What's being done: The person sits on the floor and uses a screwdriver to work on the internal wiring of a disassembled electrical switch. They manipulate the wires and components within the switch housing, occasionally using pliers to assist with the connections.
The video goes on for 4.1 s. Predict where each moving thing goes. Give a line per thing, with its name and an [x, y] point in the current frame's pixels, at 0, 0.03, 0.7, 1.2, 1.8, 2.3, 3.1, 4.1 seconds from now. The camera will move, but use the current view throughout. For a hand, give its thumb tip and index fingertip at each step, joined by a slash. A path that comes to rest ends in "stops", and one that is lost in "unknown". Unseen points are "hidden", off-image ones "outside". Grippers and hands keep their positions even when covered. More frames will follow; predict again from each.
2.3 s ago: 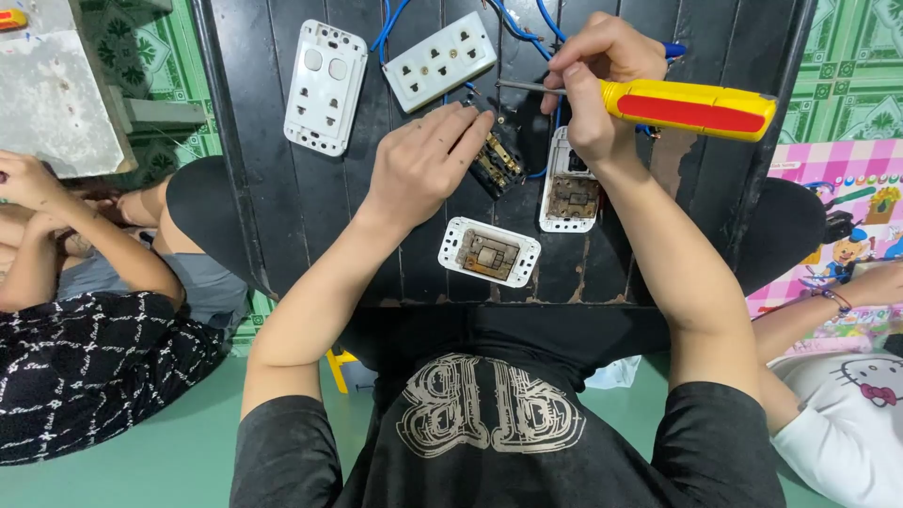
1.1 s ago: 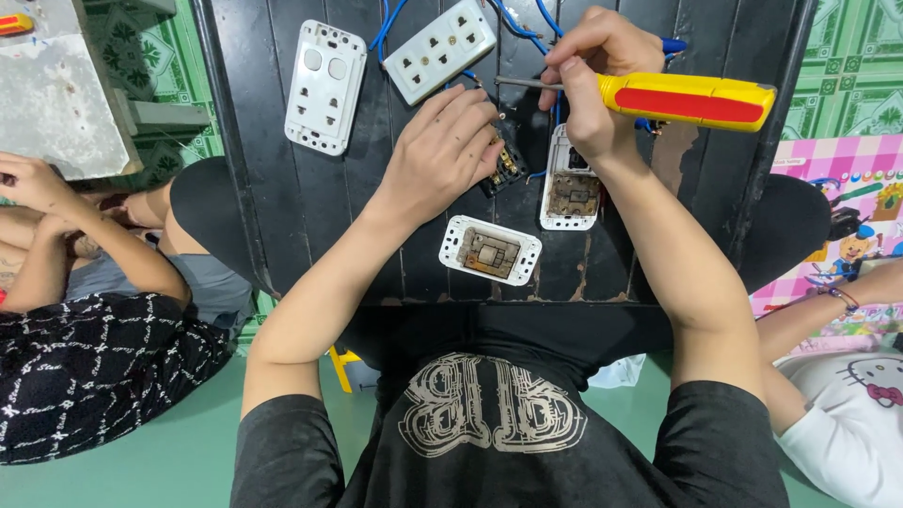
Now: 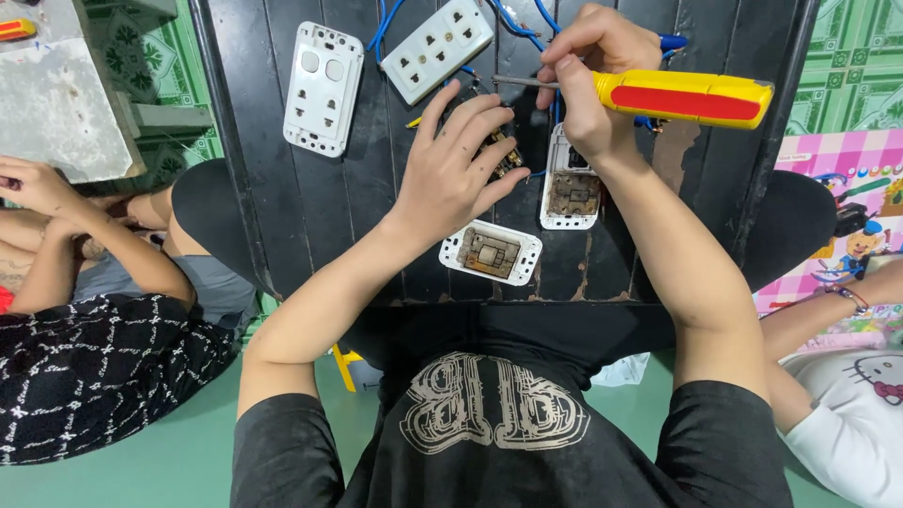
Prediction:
black plastic socket base: [492, 152] [492, 153] [486, 146] [477, 135] [479, 136] [485, 152] [482, 152] [488, 167]
brass contact strip: hidden hidden hidden hidden hidden hidden [476, 157] [484, 174]
left hand: [533, 164]/[510, 142] [533, 164]/[509, 144] [527, 159]/[505, 153] [524, 161]/[513, 153] [511, 153]/[510, 152] [513, 150]/[511, 151] [451, 117]/[471, 101] [473, 140]/[491, 131]

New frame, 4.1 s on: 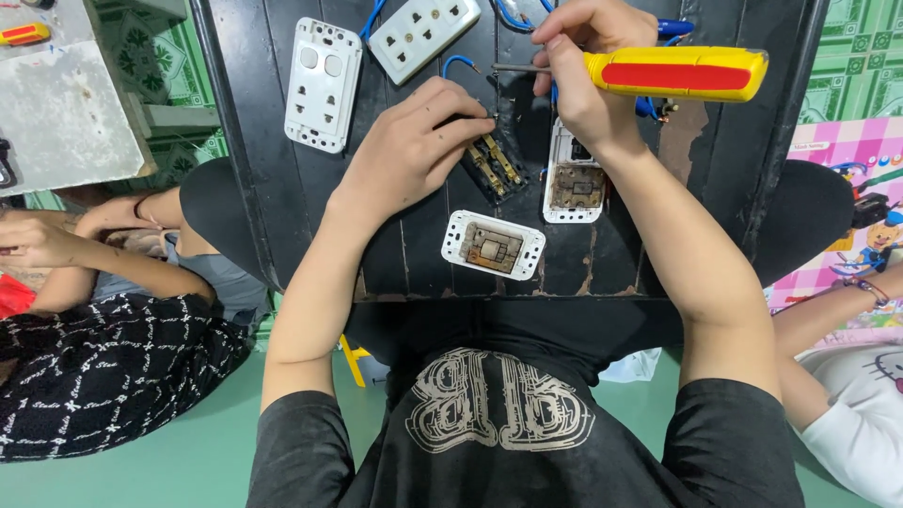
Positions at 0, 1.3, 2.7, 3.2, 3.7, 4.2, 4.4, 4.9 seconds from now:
brass contact strip: [498, 152] [494, 149] [498, 136] [481, 97] [470, 88] [466, 81] stops
brass contact strip: [484, 165] [482, 166] hidden [498, 139] [498, 139] [511, 148] stops
left hand: [472, 131]/[490, 122] [480, 168]/[471, 146] [481, 122]/[478, 123] [471, 100]/[474, 90] [461, 87]/[465, 70] [503, 135]/[513, 124] [495, 131]/[502, 140] [498, 130]/[509, 136]

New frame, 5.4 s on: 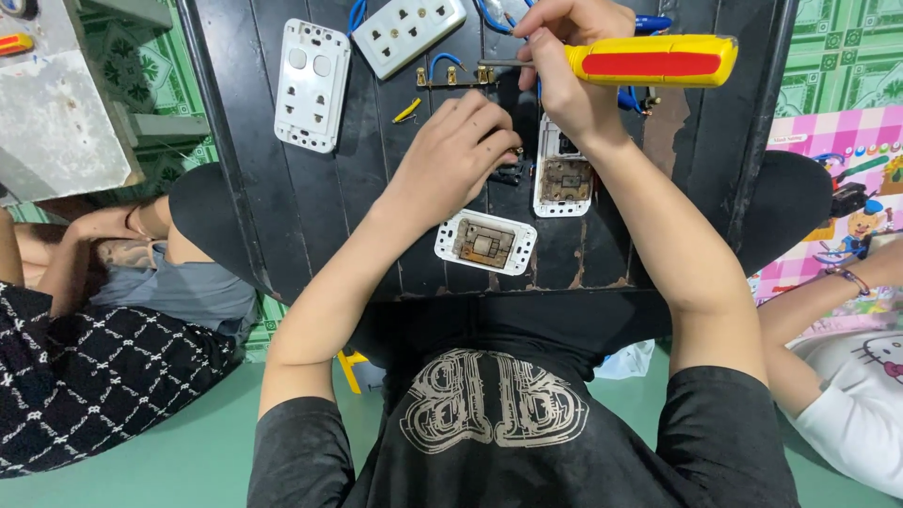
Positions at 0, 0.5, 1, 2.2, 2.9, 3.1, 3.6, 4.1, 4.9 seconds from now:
yellow and red screwdriver: [629, 62] [630, 63] [632, 63] [621, 121] [597, 194] [689, 204] [580, 107] [576, 76] [570, 64]
black plastic socket base: [497, 172] [466, 175] stops
brass contact strip: [503, 144] [500, 139] [471, 120] stops
left hand: [516, 150]/[510, 139] [505, 135]/[502, 131] [435, 111]/[428, 106] [443, 131]/[446, 104] [453, 116]/[443, 93] [430, 77]/[419, 78] [402, 70]/[408, 62] [412, 68]/[409, 67] [421, 71]/[422, 72]
right hand: [527, 24]/[520, 33] [527, 27]/[520, 36] [529, 27]/[521, 37] [537, 65]/[558, 53] [597, 125]/[604, 98] [651, 134]/[641, 105] [607, 51]/[612, 43] [617, 33]/[617, 31] [629, 37]/[622, 31]

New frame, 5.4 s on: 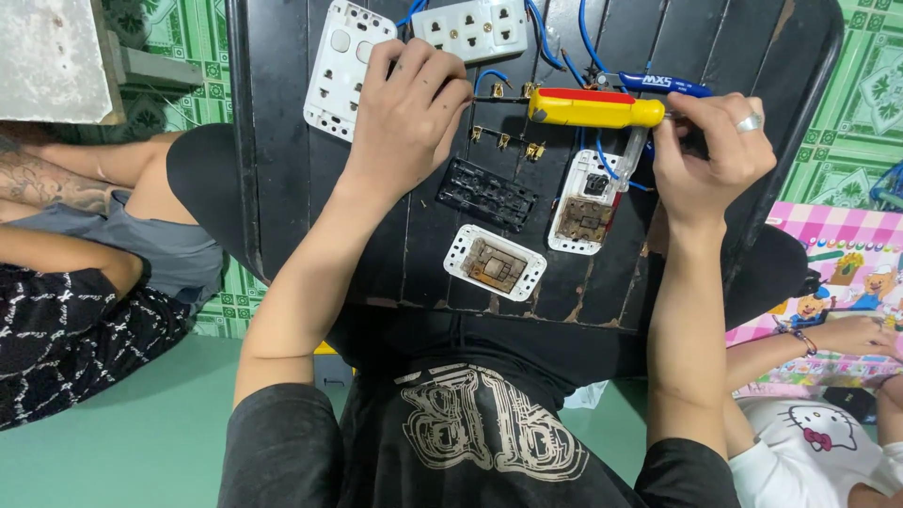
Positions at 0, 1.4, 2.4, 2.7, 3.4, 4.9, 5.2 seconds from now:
yellow and red screwdriver: [615, 110] [588, 131] [592, 130] [590, 130] [586, 134] [609, 93] [614, 94]
left hand: [461, 80]/[460, 91] [501, 143]/[499, 130] [498, 135]/[501, 125] [500, 136]/[503, 120] [500, 134]/[504, 117] [502, 138]/[505, 134] [503, 139]/[506, 134]
right hand: [676, 100]/[673, 98] [641, 119]/[634, 119] [648, 119]/[638, 123] [645, 120]/[638, 121] [637, 124]/[633, 123] [664, 107]/[658, 108] [670, 110]/[664, 112]

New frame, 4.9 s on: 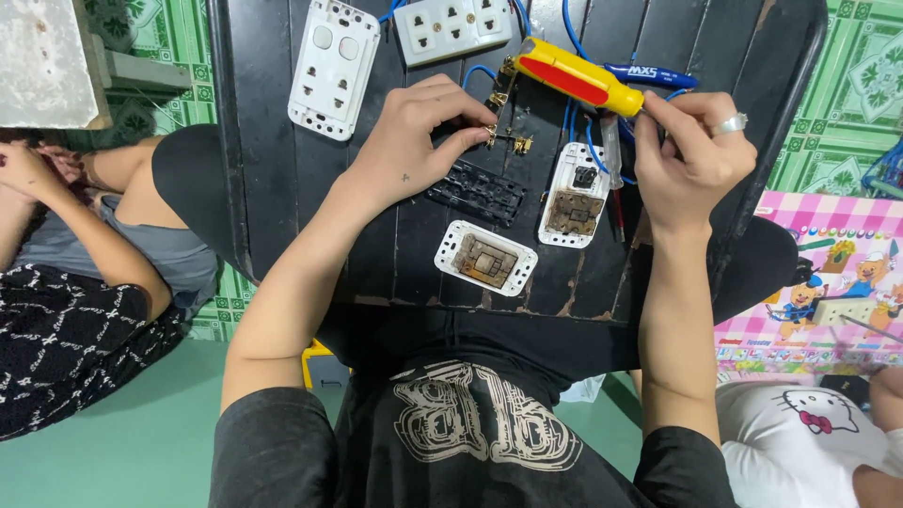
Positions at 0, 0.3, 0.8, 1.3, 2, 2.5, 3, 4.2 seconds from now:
yellow and red screwdriver: [595, 83] [601, 84] [599, 101] [573, 119] [578, 112] [554, 118] [547, 114] [547, 114]
black plastic socket base: [476, 192] [476, 192] [476, 192] [476, 192] [476, 192] [476, 192] [476, 192] [503, 171]
brass contact strip: [499, 96] [499, 96] [483, 88] [492, 90] [508, 90] [528, 143] [544, 167] [520, 164]
left hand: [490, 131]/[492, 126] [490, 132]/[493, 127] [481, 111]/[485, 106] [475, 108]/[487, 97] [474, 108]/[487, 97] [494, 134]/[505, 146] [501, 147]/[513, 146] [507, 194]/[482, 152]
right hand: [651, 96]/[645, 97] [657, 99]/[651, 101] [650, 109]/[647, 110] [620, 113]/[621, 120] [632, 112]/[626, 117] [612, 130]/[611, 117] [569, 164]/[584, 150] [551, 149]/[560, 134]

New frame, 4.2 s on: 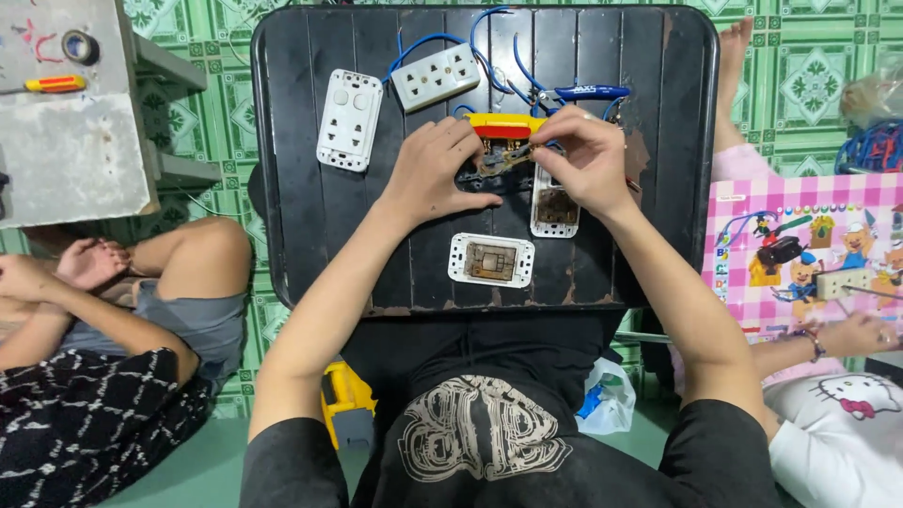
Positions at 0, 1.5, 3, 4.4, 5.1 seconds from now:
brass contact strip: [505, 162] [490, 167] [493, 166] [496, 178] [496, 179]
left hand: [501, 199]/[475, 165] [466, 170]/[457, 169] [471, 167]/[464, 166] [469, 173]/[463, 177] [471, 182]/[461, 184]
right hand: [528, 151]/[533, 138] [513, 164]/[514, 166] [521, 162]/[516, 162] [519, 172]/[521, 167] [518, 174]/[518, 178]

